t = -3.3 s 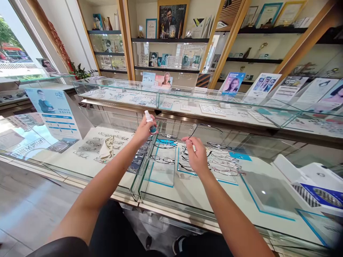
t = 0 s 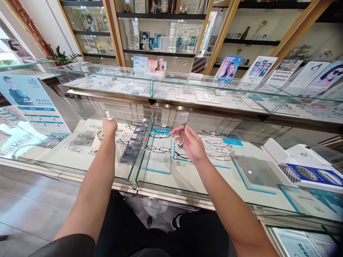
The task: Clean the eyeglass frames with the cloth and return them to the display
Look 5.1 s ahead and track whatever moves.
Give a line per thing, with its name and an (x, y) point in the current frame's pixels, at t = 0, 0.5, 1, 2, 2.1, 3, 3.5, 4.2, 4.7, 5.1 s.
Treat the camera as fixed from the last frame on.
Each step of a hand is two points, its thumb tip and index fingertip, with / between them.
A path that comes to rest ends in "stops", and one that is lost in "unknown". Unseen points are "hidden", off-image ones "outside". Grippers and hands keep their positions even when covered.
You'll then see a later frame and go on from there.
dark-framed eyeglasses: (182, 129) (183, 128) (183, 129) (189, 125) (189, 125) (184, 126) (185, 126) (183, 126) (184, 125) (182, 126)
beige cleaning cloth: (97, 142) (97, 142) (86, 143) (172, 140) (172, 140) (171, 140) (172, 142) (172, 147) stops
right hand: (184, 127)/(178, 131) (185, 128)/(178, 131) (185, 127)/(178, 131) (190, 123)/(184, 128) (189, 124)/(183, 128) (183, 126)/(177, 129) (185, 125)/(179, 129) (184, 127)/(178, 132) stops

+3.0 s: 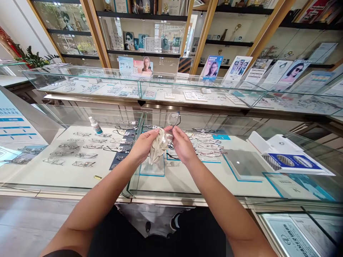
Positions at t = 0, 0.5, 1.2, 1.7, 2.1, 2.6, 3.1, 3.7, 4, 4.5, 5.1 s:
dark-framed eyeglasses: (173, 128) (174, 127) (172, 128) (173, 127) (170, 128) (174, 127) (172, 127) (171, 128) (172, 127) (177, 79) (176, 77)
beige cleaning cloth: (159, 145) (160, 147) (162, 152) (162, 153) (161, 154) (163, 153) (162, 154) (164, 154) (166, 150) (168, 114) (167, 114)
left hand: (163, 129)/(165, 135) (160, 126)/(162, 136) (169, 140)/(167, 139) (168, 137)/(166, 139) (170, 141)/(166, 138) (171, 137)/(168, 142) (172, 143)/(167, 145) (172, 142)/(169, 145) (174, 144)/(169, 146) (181, 92)/(174, 102) (179, 98)/(174, 105)
right hand: (172, 128)/(166, 132) (173, 127)/(168, 131) (172, 129)/(167, 135) (173, 128)/(168, 134) (171, 130)/(167, 136) (173, 128)/(169, 135) (172, 129)/(168, 135) (169, 131)/(165, 137) (171, 131)/(166, 137) (175, 85)/(159, 89) (174, 82)/(166, 86)

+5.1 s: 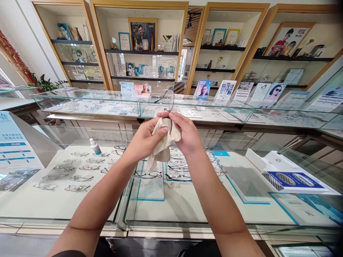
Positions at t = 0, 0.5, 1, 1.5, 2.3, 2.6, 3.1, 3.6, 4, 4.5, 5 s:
dark-framed eyeglasses: (169, 109) (168, 110) (164, 118) (161, 120) (159, 125) (157, 127) (158, 126) (157, 120) stops
beige cleaning cloth: (163, 140) (162, 139) (151, 140) (149, 140) (146, 138) (145, 137) (145, 135) (152, 135) stops
left hand: (173, 127)/(170, 130) (165, 117)/(164, 133) (152, 109)/(159, 119) (155, 111)/(158, 123) (149, 107)/(143, 117) (145, 104)/(139, 117) (143, 104)/(148, 117) (156, 111)/(151, 117) (158, 113)/(161, 118) (161, 119)/(158, 120) (160, 117)/(157, 118)
right hand: (168, 113)/(161, 116) (167, 114)/(163, 115) (163, 120)/(160, 123) (159, 123)/(156, 127) (157, 126)/(155, 132) (154, 128)/(152, 133) (158, 126)/(155, 130) (158, 126)/(156, 131) (161, 124)/(159, 129) (159, 125)/(158, 132) (158, 124)/(157, 129)

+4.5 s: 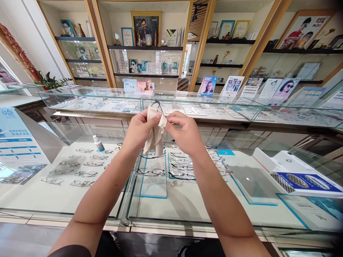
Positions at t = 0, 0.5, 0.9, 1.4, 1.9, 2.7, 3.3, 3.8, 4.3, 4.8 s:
dark-framed eyeglasses: (162, 116) (162, 115) (162, 114) (163, 115) (162, 114) (159, 119) (162, 121) (162, 123) (165, 127) (162, 134)
beige cleaning cloth: (155, 132) (156, 132) (154, 129) (156, 128) (157, 123) (157, 127) (159, 130) (158, 130) (157, 130) (155, 127)
left hand: (165, 116)/(162, 117) (164, 113)/(161, 115) (160, 111)/(157, 111) (161, 112)/(159, 112) (165, 113)/(162, 111) (162, 112)/(159, 112) (165, 114)/(163, 117) (161, 109)/(162, 116) (157, 109)/(160, 120) (153, 105)/(154, 118)
right hand: (163, 122)/(162, 129) (162, 121)/(161, 127) (167, 119)/(162, 120) (163, 121)/(163, 126) (159, 123)/(161, 128) (157, 130)/(158, 132) (160, 117)/(162, 128) (156, 127)/(159, 133) (160, 129)/(158, 131) (154, 132)/(155, 133)

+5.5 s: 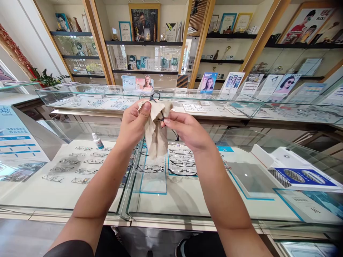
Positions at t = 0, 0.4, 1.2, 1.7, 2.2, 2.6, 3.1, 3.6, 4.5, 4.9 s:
dark-framed eyeglasses: (163, 116) (158, 112) (174, 110) (174, 112) (174, 119) (170, 112) (155, 95) (162, 94) stops
beige cleaning cloth: (156, 127) (155, 125) (134, 120) (143, 118) (145, 121) (137, 117) (125, 113) (128, 113) stops
left hand: (153, 102)/(155, 111) (154, 105)/(154, 112) (132, 89)/(131, 104) (168, 124)/(154, 91) (171, 130)/(161, 100) (165, 119)/(149, 95) (151, 104)/(127, 87) (150, 106)/(137, 86) (153, 106)/(139, 89) (154, 106)/(139, 87)
right hand: (161, 120)/(162, 126) (154, 124)/(154, 125) (174, 109)/(173, 113) (175, 111)/(175, 120) (177, 119)/(178, 127) (198, 97)/(184, 107) (174, 109)/(183, 89) (181, 105)/(187, 84) (177, 106)/(183, 90) (176, 107)/(181, 93)

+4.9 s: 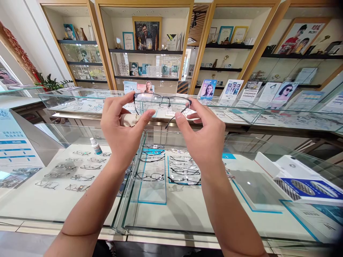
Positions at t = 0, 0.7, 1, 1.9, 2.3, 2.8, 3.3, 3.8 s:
beige cleaning cloth: (130, 120) (129, 121) (129, 121) (129, 122) (130, 122) (134, 124) stops
left hand: (154, 112)/(140, 93) (153, 111)/(138, 93) (151, 111)/(140, 93) (147, 111)/(139, 93) (148, 111)/(139, 92) (153, 112)/(139, 94) stops

